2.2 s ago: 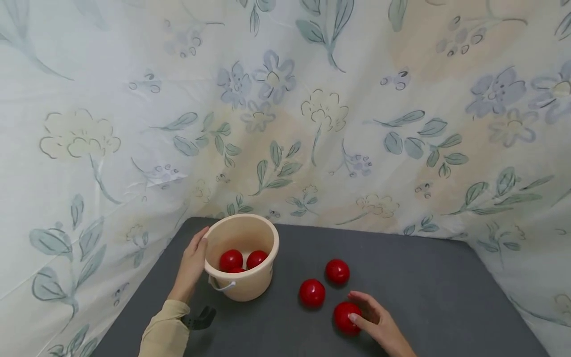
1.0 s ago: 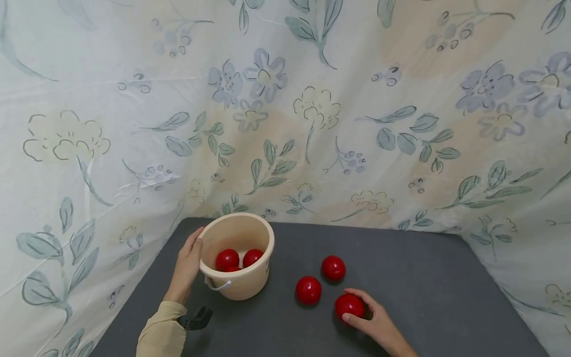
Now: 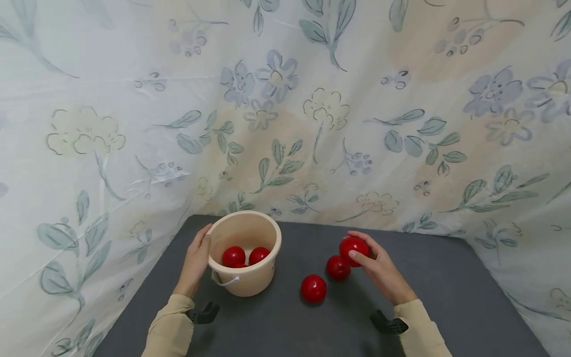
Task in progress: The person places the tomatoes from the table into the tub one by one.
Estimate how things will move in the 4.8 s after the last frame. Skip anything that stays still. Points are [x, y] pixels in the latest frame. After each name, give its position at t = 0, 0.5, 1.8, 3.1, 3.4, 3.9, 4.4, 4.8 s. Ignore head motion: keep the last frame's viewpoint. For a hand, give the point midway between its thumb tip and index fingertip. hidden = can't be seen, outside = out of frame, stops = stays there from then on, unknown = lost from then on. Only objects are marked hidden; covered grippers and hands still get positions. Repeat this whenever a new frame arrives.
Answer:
red tomato: [353, 250] [329, 215] [265, 224] hidden hidden hidden hidden hidden
right hand: [352, 243] [326, 208] [260, 220] [268, 218] [294, 212] [335, 219] [341, 239] [340, 249]

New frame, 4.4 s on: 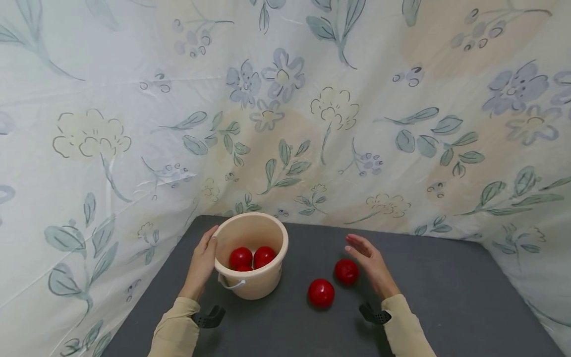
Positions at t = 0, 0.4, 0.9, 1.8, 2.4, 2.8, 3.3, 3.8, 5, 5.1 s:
red tomato: [346, 272] [346, 272] [346, 272] [349, 269] [351, 263] [355, 245] [356, 215] [341, 198] [274, 218] [272, 221]
right hand: [349, 242] [348, 252] [344, 260] [341, 264] [348, 254] [352, 236] [353, 205] [337, 188] [267, 213] [265, 216]

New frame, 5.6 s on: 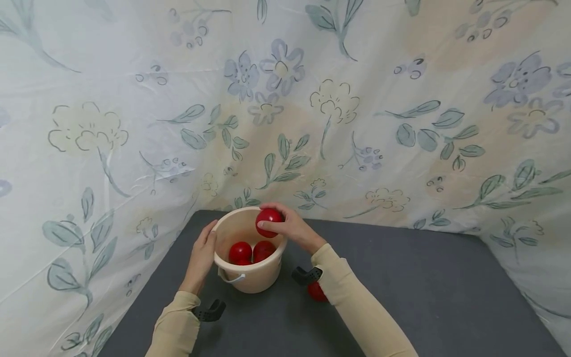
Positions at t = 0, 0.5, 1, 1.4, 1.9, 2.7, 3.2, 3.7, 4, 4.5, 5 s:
red tomato: [269, 222] [265, 242] [249, 244] stops
right hand: [261, 217] [262, 216] [266, 215] [290, 210] [312, 228] [322, 258] [317, 267] [315, 273] [312, 277] [310, 282] [310, 282]

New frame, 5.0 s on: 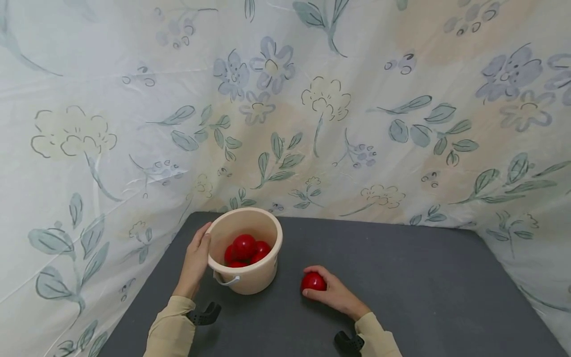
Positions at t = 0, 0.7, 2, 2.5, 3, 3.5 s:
red tomato: [313, 285] [321, 262] [312, 199] [284, 202] [267, 214] [261, 222]
right hand: [306, 282] [315, 256] [308, 190] [279, 195] [262, 209] [255, 217]

